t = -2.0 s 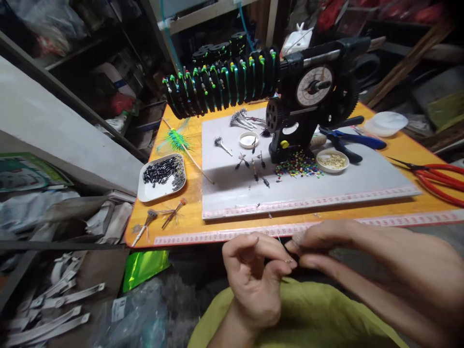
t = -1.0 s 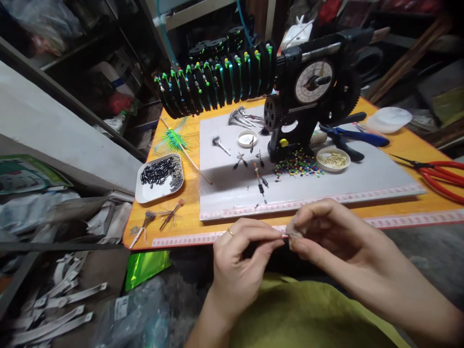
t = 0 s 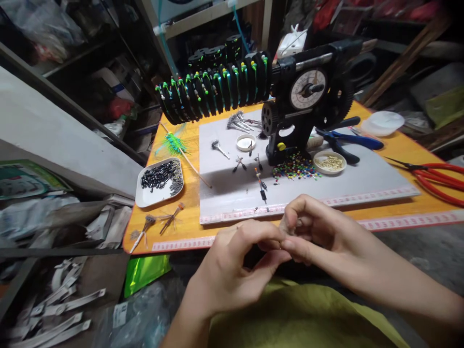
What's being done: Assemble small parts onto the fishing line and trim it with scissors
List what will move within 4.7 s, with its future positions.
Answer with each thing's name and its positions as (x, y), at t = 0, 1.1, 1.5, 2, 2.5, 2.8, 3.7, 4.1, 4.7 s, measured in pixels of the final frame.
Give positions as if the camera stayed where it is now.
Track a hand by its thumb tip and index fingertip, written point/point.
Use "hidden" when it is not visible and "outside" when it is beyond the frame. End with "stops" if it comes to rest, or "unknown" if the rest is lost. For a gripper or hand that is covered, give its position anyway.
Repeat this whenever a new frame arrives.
fishing line with small fittings: (281, 238) (302, 213) (297, 215) (285, 214) (282, 207) (282, 210) (275, 204) (272, 207) (271, 208)
left hand: (283, 257)/(288, 241) (295, 222)/(309, 197) (286, 225)/(294, 225) (269, 221)/(273, 223) (278, 211)/(282, 216) (281, 214)/(283, 216) (267, 211)/(275, 206) (263, 212)/(268, 214) (271, 208)/(266, 209)
right hand: (280, 235)/(290, 234) (317, 231)/(326, 217) (311, 216)/(330, 200) (307, 222)/(306, 225) (294, 228)/(274, 225) (295, 221)/(293, 217) (282, 207)/(283, 211) (279, 210)/(275, 212) (281, 211)/(272, 201)

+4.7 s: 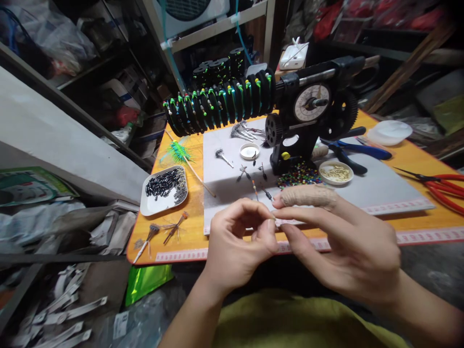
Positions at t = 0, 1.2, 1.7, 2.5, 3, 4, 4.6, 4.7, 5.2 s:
fishing line with small fittings: (277, 222) (281, 229) (280, 230) (287, 237) (285, 227) (279, 221) (271, 220) (272, 219) (279, 218)
left hand: (277, 222)/(271, 223) (276, 233)/(278, 234) (274, 235)/(277, 235) (282, 237)/(284, 236) (272, 234)/(276, 224) (265, 222)/(269, 223) (259, 223)/(263, 224) stops
right hand: (287, 225)/(278, 216) (292, 231)/(284, 234) (294, 232)/(287, 237) (300, 240)/(288, 235) (298, 232)/(296, 233) (289, 222)/(283, 217) (283, 224)/(278, 219) (282, 223)/(277, 219) (295, 223)/(289, 218)

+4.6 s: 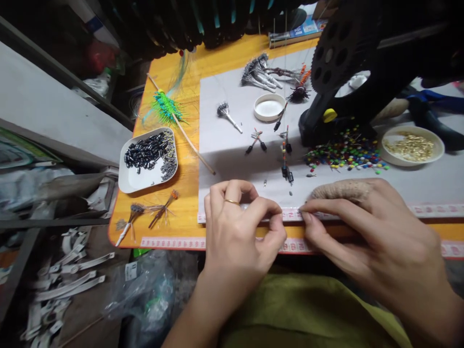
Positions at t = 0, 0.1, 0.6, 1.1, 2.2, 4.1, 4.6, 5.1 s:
fishing line with small fittings: (291, 211) (292, 210) (303, 209) (308, 210) (333, 236) (340, 237) (342, 257) (346, 276)
left hand: (273, 214)/(278, 216) (273, 214)/(278, 214) (270, 212)/(278, 213) (268, 212)/(277, 213) (287, 246)/(304, 253) (351, 238)/(368, 250) (348, 258)/(375, 275) (347, 270)/(395, 300)
right hand: (308, 217)/(304, 212) (307, 216)/(302, 212) (324, 216)/(321, 212) (331, 215)/(331, 212) (353, 239)/(359, 237) unknown

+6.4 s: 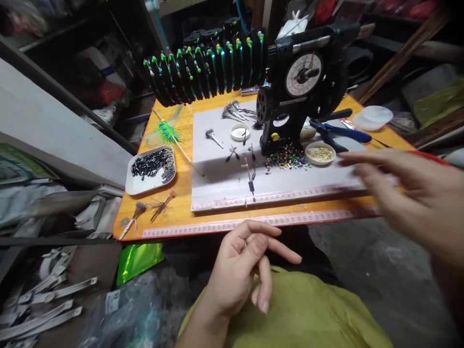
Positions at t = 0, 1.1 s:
fishing line with small fittings: (260, 233) (268, 177)
left hand: (264, 232)/(278, 239) (271, 218)/(273, 235)

